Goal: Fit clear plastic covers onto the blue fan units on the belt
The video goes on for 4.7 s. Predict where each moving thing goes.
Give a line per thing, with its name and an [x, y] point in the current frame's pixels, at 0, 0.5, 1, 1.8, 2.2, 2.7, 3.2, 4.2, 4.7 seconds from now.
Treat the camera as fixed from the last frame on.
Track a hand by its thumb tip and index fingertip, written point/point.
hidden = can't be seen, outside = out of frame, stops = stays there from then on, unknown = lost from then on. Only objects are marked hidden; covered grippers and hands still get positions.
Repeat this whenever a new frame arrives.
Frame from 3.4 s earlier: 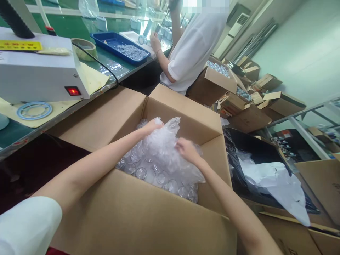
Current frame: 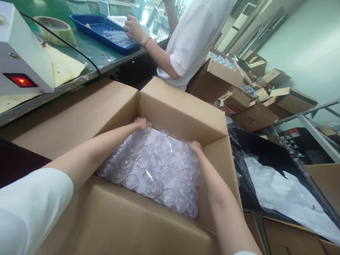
bunch of thin translucent plastic wrappers: hidden [188, 142] [187, 154] [181, 168] [184, 157] [190, 157] [192, 159] [196, 164] [200, 160]
left hand: [150, 124]/[148, 121] [156, 123]/[155, 122] [162, 132]/[161, 130] [156, 121]/[154, 121] [149, 128]/[148, 127] [158, 116]/[156, 116] unknown
right hand: [184, 140]/[185, 138] [190, 137]/[191, 139] [179, 163]/[175, 159] [172, 176]/[173, 180] [176, 169]/[178, 173] [187, 147]/[188, 146] unknown

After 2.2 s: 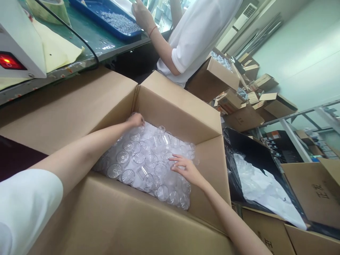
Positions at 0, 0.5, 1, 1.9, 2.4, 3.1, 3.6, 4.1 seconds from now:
bunch of thin translucent plastic wrappers: [181, 154] [185, 154] [187, 156] [191, 161] [195, 157] [187, 171] [188, 159] [185, 187]
left hand: [147, 124]/[146, 122] [157, 112]/[155, 112] unknown
right hand: [173, 166]/[175, 169] [183, 144]/[184, 144] unknown

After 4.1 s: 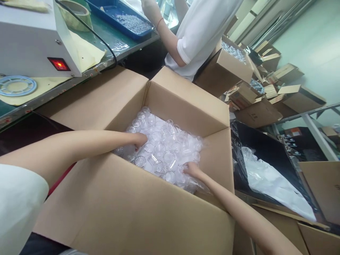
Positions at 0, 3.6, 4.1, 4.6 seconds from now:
left hand: [152, 142]/[150, 139] [153, 131]/[151, 130] [162, 124]/[158, 123] [162, 122]/[158, 124]
right hand: [180, 166]/[181, 166] [186, 171]/[186, 169] unknown

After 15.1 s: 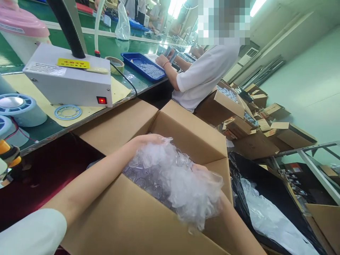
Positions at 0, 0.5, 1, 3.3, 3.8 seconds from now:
bunch of thin translucent plastic wrappers: [186, 184] [170, 161] [191, 202] hidden [271, 188]
left hand: [168, 146]/[167, 147] [166, 138]/[167, 143] [166, 166]/[166, 164] unknown

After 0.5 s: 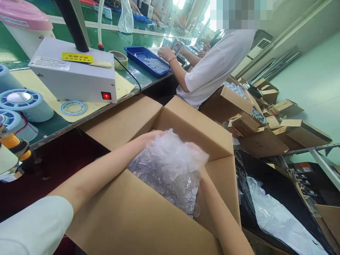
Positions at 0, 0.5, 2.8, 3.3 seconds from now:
bunch of thin translucent plastic wrappers: [174, 157] [195, 198] hidden [280, 186]
left hand: [170, 134]/[171, 139] [170, 162]/[170, 161] unknown
right hand: [182, 146]/[180, 145] [188, 185]/[193, 186] unknown

